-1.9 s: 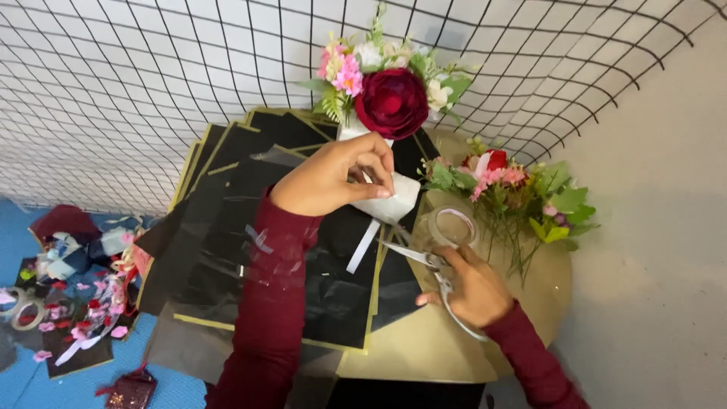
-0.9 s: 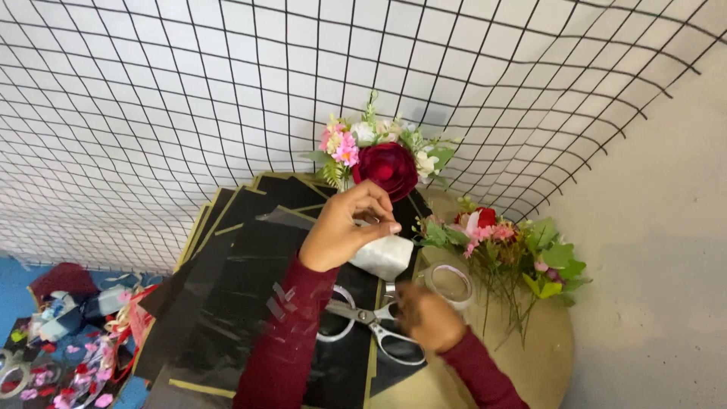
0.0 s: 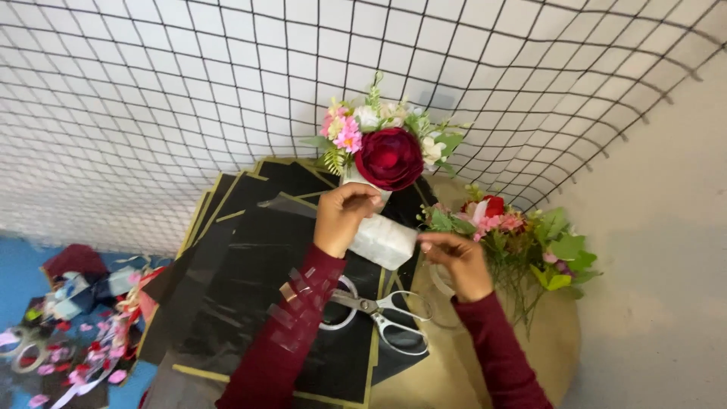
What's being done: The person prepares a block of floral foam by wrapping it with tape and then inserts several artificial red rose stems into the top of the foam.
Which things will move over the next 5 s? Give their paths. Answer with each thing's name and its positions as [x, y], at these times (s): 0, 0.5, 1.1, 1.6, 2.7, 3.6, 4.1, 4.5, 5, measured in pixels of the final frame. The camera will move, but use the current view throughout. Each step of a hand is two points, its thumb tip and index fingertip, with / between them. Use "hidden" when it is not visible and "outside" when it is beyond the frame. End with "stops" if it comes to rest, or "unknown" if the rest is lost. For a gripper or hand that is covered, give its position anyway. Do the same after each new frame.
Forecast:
white wrapped foam block: [384, 242] [384, 242] [384, 242] [389, 255] [388, 251] [402, 252] [431, 273] stops
silver scissors: [368, 306] [368, 306] [368, 306] [368, 306] [368, 306] [368, 306] [378, 328] [424, 322] [420, 338]
roll of clear tape: [337, 302] [337, 302] [337, 302] [337, 302] [337, 302] [337, 302] [344, 333] [360, 324] [416, 351]
left hand: [380, 201]/[380, 194] [370, 211]/[362, 198] [371, 219]/[357, 208] [359, 227]/[356, 221] [378, 235]/[378, 222] [369, 224]/[360, 212] [337, 317]/[324, 289] [357, 280]/[359, 283] [406, 276]/[405, 291]
right hand: [420, 248]/[421, 235] [429, 241]/[440, 225] [428, 246]/[439, 232] [417, 255]/[422, 243] [396, 244]/[393, 227] [394, 261]/[416, 222] [406, 354]/[404, 332] [418, 341]/[434, 320] [373, 335]/[407, 272]

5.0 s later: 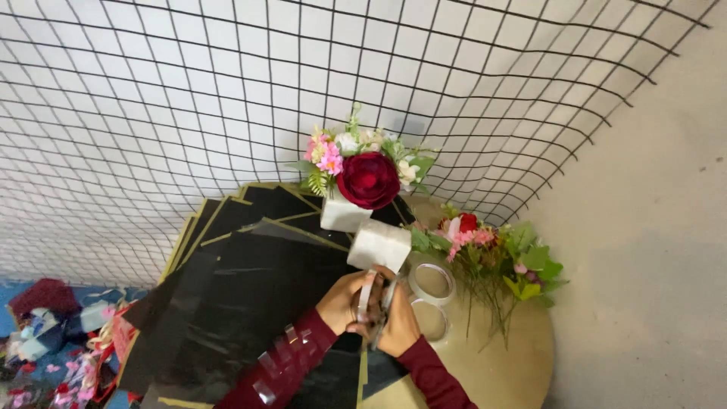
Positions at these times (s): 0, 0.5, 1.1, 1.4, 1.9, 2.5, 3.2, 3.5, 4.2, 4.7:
silver scissors: [383, 312] [406, 311] [398, 308] [397, 308] [420, 313] [419, 306] [403, 319] [400, 301] [417, 290] [382, 313]
roll of clear tape: [367, 297] [387, 289] [384, 289] [381, 290] [397, 292] [389, 302] [372, 307] [372, 303] [369, 294] [350, 308]
left hand: [377, 274]/[376, 288] [394, 302]/[395, 296] [384, 284]/[384, 285] [374, 280]/[371, 291] [415, 278]/[411, 268] [413, 268]/[414, 233] [400, 267]/[404, 230] [386, 253]/[387, 223] [384, 240]/[385, 220] [373, 235]/[371, 215]
right hand: [348, 328]/[377, 269] [361, 316]/[396, 261] [357, 312]/[391, 275] [363, 315]/[396, 270] [375, 328]/[406, 288] [371, 313]/[400, 287] [361, 312]/[394, 295] [370, 306]/[395, 300] [448, 309]/[441, 287] [407, 335]/[402, 308]

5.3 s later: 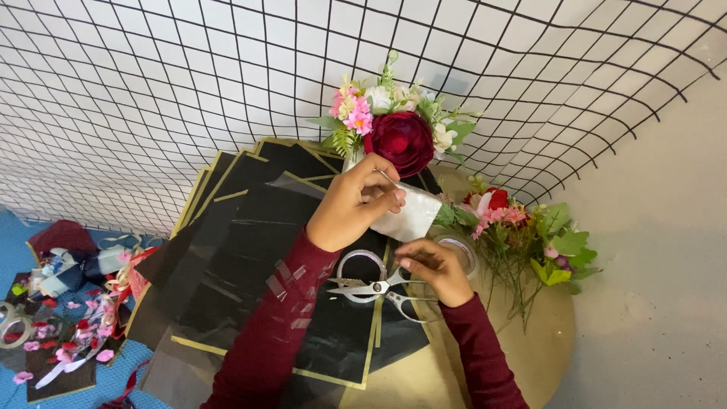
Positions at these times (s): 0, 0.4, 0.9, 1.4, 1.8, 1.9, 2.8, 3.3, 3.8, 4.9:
left hand: [396, 197]/[398, 181] [393, 192]/[392, 179] [387, 192]/[391, 176] [393, 190]/[393, 169] [378, 207]/[373, 192] [371, 208]/[364, 198] [373, 203]/[350, 195] [371, 204]/[349, 197] [372, 206]/[347, 203] [379, 199]/[368, 208]
right hand: [398, 263]/[396, 252] [422, 251]/[416, 237] [433, 252]/[428, 245] [437, 210]/[436, 207] [430, 222]/[430, 220] [432, 226]/[431, 224] [428, 216]/[427, 215] [426, 215]/[424, 215] [423, 217]/[424, 217] [423, 229]/[430, 223]

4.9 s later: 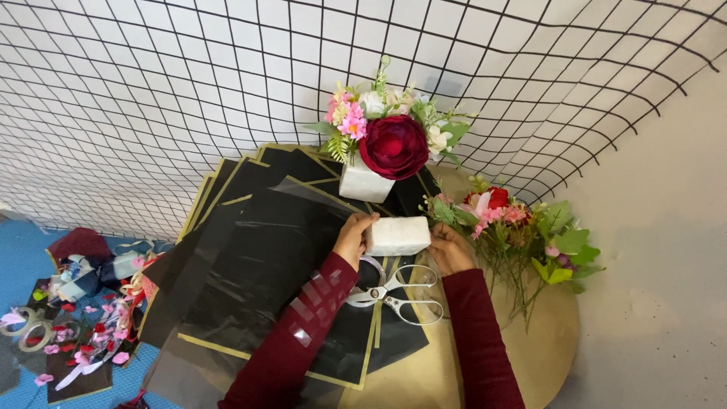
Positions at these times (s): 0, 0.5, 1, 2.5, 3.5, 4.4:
silver scissors: [376, 294] [376, 294] [376, 294] [428, 290] stops
roll of clear tape: [366, 281] [366, 281] [366, 281] [409, 269] [412, 264] [415, 262]
left hand: [381, 212]/[371, 221] [380, 215]/[371, 221] [372, 203]/[370, 196] [407, 267]/[407, 243] [404, 269]/[411, 265] [403, 272]/[410, 269]
right hand: [428, 239]/[434, 234] [429, 237]/[435, 231] [433, 232]/[443, 234] [389, 313]/[429, 244] [386, 282]/[431, 246] [387, 278]/[434, 246]

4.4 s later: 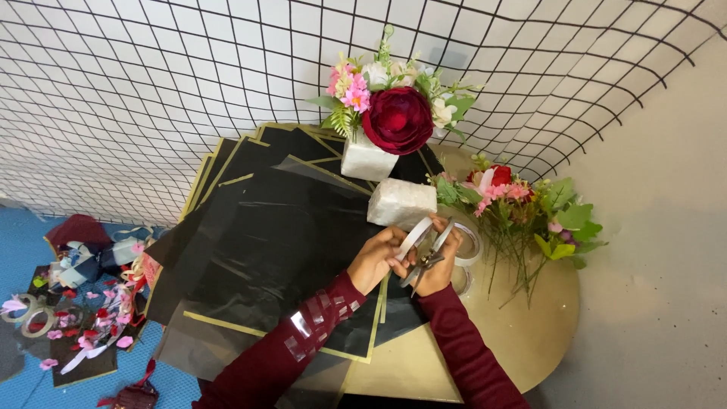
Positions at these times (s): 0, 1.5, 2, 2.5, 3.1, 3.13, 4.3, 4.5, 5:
silver scissors: [426, 262] [415, 265] [408, 276] [433, 274] [420, 254] [420, 255] [437, 259] [438, 257] [387, 270]
roll of clear tape: [415, 240] [393, 252] [389, 258] [395, 256] [391, 259] [392, 259] [398, 256] [394, 261] [345, 280]
left hand: [402, 250]/[410, 247] [381, 233]/[384, 239] [388, 232]/[385, 238] [407, 216]/[405, 225] [421, 221]/[416, 208] [419, 221]/[417, 201] [409, 213]/[410, 187] [407, 210]/[407, 187] [407, 200]/[400, 173]
right hand: [386, 257]/[434, 223] [387, 266]/[413, 223] [363, 265]/[401, 252] [389, 265]/[418, 239] [380, 262]/[410, 246] [379, 261]/[409, 244] [435, 284]/[452, 252] [468, 272]/[470, 256] [415, 286]/[414, 265]

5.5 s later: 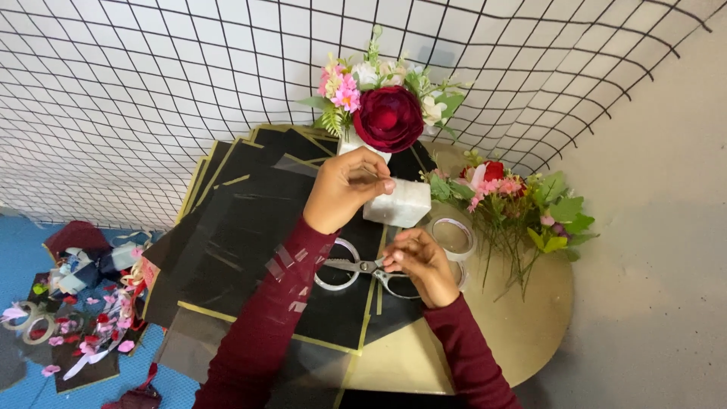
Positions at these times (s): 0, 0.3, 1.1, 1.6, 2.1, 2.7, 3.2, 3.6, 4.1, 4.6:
left hand: [395, 186]/[389, 173] [394, 183]/[388, 172] [391, 180]/[385, 165] [391, 181]/[387, 175] [376, 193]/[373, 177] [372, 196]/[368, 184] [376, 201]/[372, 193] [375, 209]/[369, 203] [403, 202]/[374, 202] [368, 181]/[363, 202]
right hand: [395, 255]/[396, 238] [404, 246]/[403, 243] [433, 224]/[437, 217] [457, 197]/[462, 191] [447, 203]/[456, 184] [440, 208]/[451, 193] [433, 212]/[440, 201] [432, 209]/[437, 204] [408, 204]/[432, 201] [429, 201]/[438, 201]

